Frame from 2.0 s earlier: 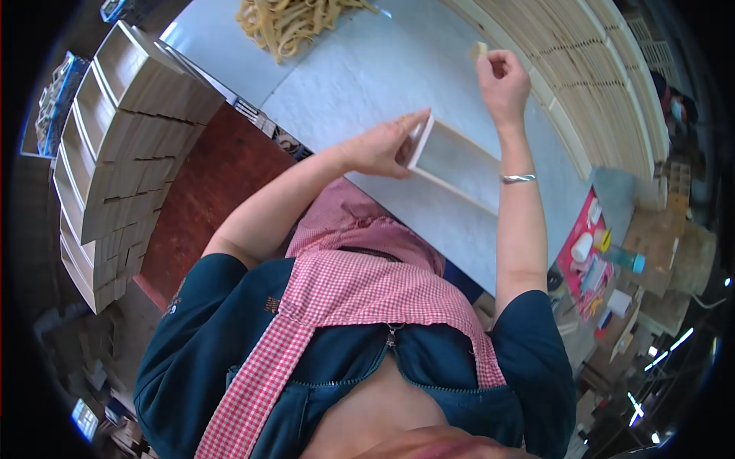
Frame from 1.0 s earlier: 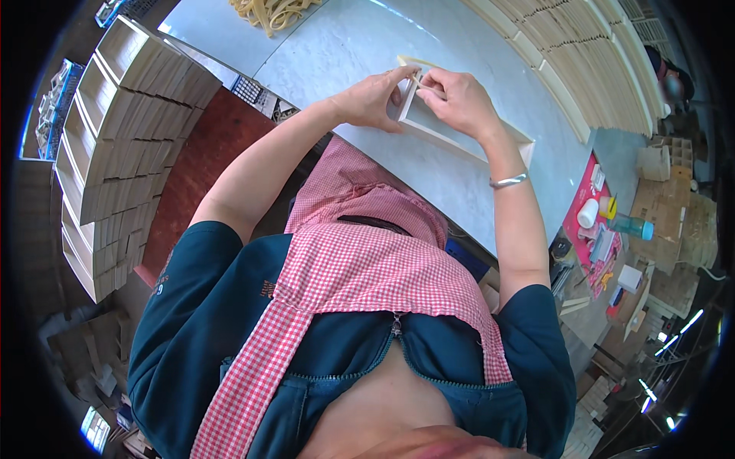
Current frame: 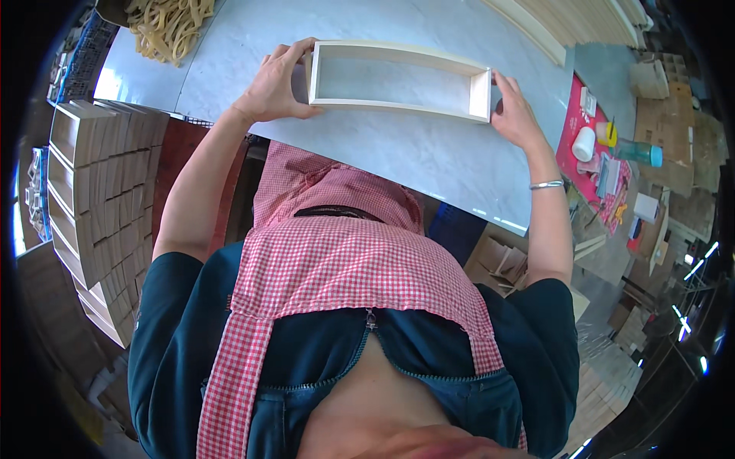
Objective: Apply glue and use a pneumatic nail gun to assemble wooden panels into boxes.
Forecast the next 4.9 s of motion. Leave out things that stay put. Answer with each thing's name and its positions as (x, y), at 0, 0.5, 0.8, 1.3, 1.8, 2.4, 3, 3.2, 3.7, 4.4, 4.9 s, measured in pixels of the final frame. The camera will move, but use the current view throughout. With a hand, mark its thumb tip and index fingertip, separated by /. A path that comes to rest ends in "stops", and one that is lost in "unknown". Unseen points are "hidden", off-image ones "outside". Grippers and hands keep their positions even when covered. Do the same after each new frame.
rectangular wooden box frame: (400, 80) (396, 80) (394, 82) (397, 83) (405, 80) (431, 93) (415, 87) (426, 88) (418, 86) stops
white glue bottle with red nozzle: (585, 143) (585, 143) (585, 143) (585, 143) (585, 143) (585, 143) (585, 143) (585, 143) (581, 136) (520, 120) (407, 115)
left hand: (314, 105)/(317, 41) (318, 97)/(323, 41) (310, 92)/(311, 70) (312, 88)/(312, 79) (308, 96)/(306, 73) (299, 54)/(315, 58) (317, 81)/(322, 74) (323, 79)/(325, 73) (253, 104)/(254, 94) (276, 79)/(272, 68) (281, 94)/(280, 89)
right hand: (491, 101)/(489, 80) (382, 63)/(399, 34) (368, 67)/(383, 37) (373, 65)/(386, 36) (374, 65)/(390, 36) (534, 115)/(511, 122) (488, 130)/(478, 130) (490, 134)/(481, 132) (571, 131)/(580, 146) (532, 131)/(539, 123) (401, 131)/(437, 96)

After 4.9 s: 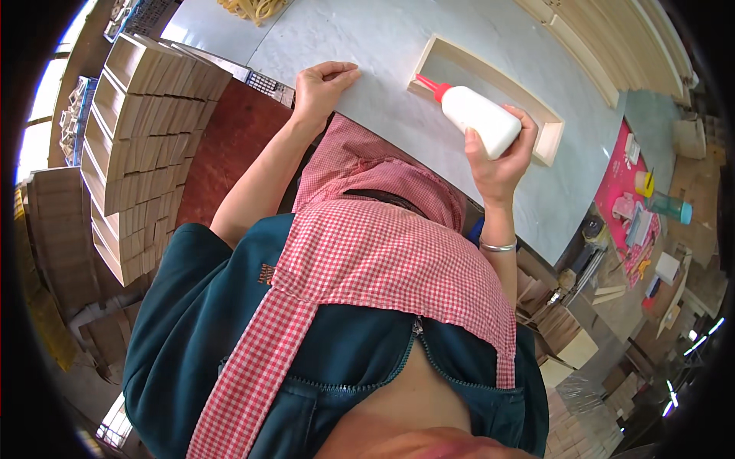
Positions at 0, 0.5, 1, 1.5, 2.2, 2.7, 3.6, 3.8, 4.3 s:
white glue bottle with red nozzle: (478, 118) (479, 98) (491, 81) (533, 117) (577, 167) (576, 189) (468, 143) (463, 137) (506, 173)
left hand: (357, 74)/(356, 71) (354, 76)/(353, 71) (351, 76)/(353, 72) (348, 76)/(351, 69) (337, 74)/(344, 67) (335, 73)/(342, 66) (343, 68)/(345, 61) stops
right hand: (468, 133)/(506, 108) (465, 112)/(502, 87) (475, 91)/(513, 71) (516, 125)/(554, 116) (562, 168)/(595, 172) (561, 191)/(594, 195) (448, 152)/(496, 136) (441, 148)/(488, 130) (488, 178)/(531, 174)

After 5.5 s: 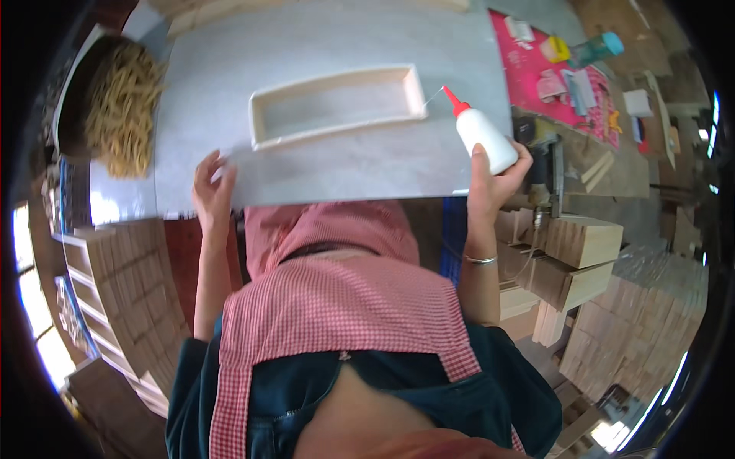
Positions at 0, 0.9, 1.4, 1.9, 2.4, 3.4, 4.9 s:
rectangular wooden box frame: (338, 107) (330, 86) (254, 91) (200, 119) (174, 110) (169, 85) (406, 94)
tan rubber band: hidden hidden (239, 89) (177, 94) (173, 95) (177, 102) hidden
white glue bottle with red nozzle: (483, 139) (530, 65) stops
pink wiping rag: (550, 86) (554, 84) (503, 99) (266, 183) (494, 120) (238, 142) (556, 67)
left hand: (235, 171)/(218, 153) (253, 148)/(236, 113) (188, 185)/(195, 168) (168, 191)/(171, 169) (168, 194)/(173, 166) (160, 200)/(167, 172) (259, 171)/(238, 122)
right hand: (481, 144)/(512, 139) (548, 80)/(550, 74) (519, 96)/(506, 83) (279, 211)/(254, 196) (492, 134)/(500, 117) (248, 155)/(234, 139) (551, 62)/(555, 60)

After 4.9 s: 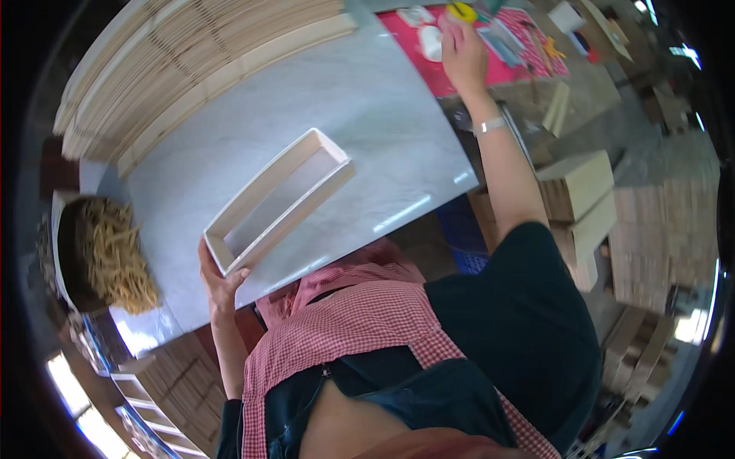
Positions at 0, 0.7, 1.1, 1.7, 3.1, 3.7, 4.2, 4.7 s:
rectangular wooden box frame: (278, 201) (312, 236) (286, 241) (286, 241) hidden hidden hidden hidden
pink wiping rag: (451, 31) (482, 56) stops
thin wooden panel: hidden (591, 171) (600, 185) (267, 231) (270, 206) (273, 206) (281, 200) (281, 199)
left hand: (242, 272)/(207, 237) (250, 264)/(206, 228) (221, 275)/(202, 259) (211, 281)/(217, 262) (246, 262)/(237, 258) (245, 265)/(236, 262) (242, 266)/(233, 262) (240, 270)/(232, 266)
right hand: (442, 30)/(446, 25) (577, 150)/(587, 166) (585, 157)/(595, 175) (328, 254)/(283, 211) (342, 176)/(293, 151) (337, 172)/(294, 145) (372, 171)/(372, 166) (369, 171)/(370, 171)

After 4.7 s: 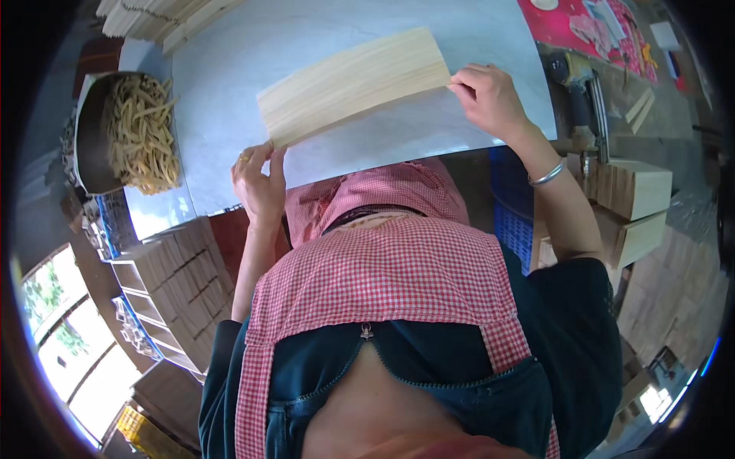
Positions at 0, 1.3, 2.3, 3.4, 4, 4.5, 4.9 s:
yellow pneumatic nail gun: (568, 78) (568, 78) (568, 78) (559, 83) (530, 88) (520, 59) (518, 49)
left hand: (282, 153)/(274, 147) (404, 100)/(386, 82) (435, 87)/(408, 72) (443, 88)/(425, 50) (443, 91)/(429, 48) (439, 87)/(425, 50) (437, 82)/(421, 42)
right hand: (457, 86)/(459, 86) (431, 46)/(434, 41) (460, 90)/(463, 92) (545, 111)/(556, 121) (507, 121)/(518, 132) (497, 89)/(510, 105) (500, 77)/(513, 92)

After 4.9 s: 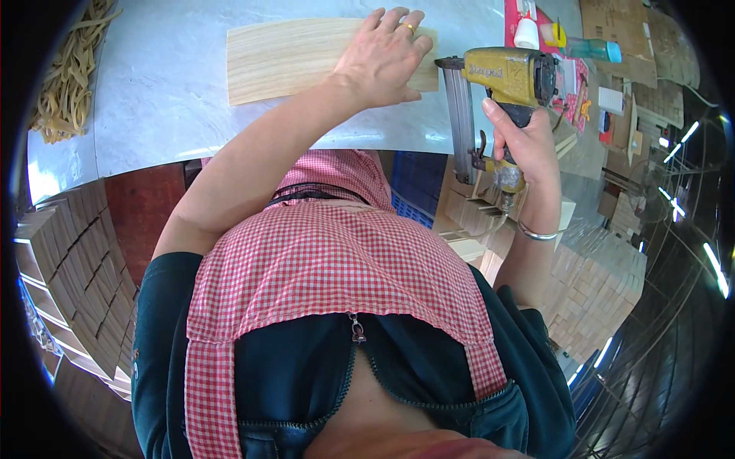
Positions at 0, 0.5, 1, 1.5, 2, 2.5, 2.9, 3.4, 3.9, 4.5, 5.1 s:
thin wooden panel: (332, 60) (332, 56) (327, 61) (341, 92) (346, 79) (340, 78) (313, 80) (292, 75) (274, 67) stops
yellow pneumatic nail gun: (503, 84) (501, 52) (509, 56) (480, 103) (478, 107) (481, 93) (419, 102) (406, 103) (397, 62) (402, 15) (450, 17)
left hand: (413, 80)/(419, 40) (415, 80)/(416, 41) (360, 79)/(373, 21) (340, 88)/(343, 25) (327, 92)/(325, 32) (314, 110)/(319, 50) (307, 101)/(311, 29) (315, 98)/(317, 16) (285, 99)/(261, 27) (252, 103)/(218, 52) (276, 99)/(249, 50)
right hand: (487, 105)/(489, 120) (486, 71)/(491, 92) (490, 77)/(493, 97) (464, 134)/(469, 146) (459, 139)/(465, 148) (459, 131)/(468, 139) (396, 151)/(407, 149) (379, 152)/(391, 150) (367, 113)/(385, 115) (378, 56)/(397, 64) (422, 53)/(440, 69)

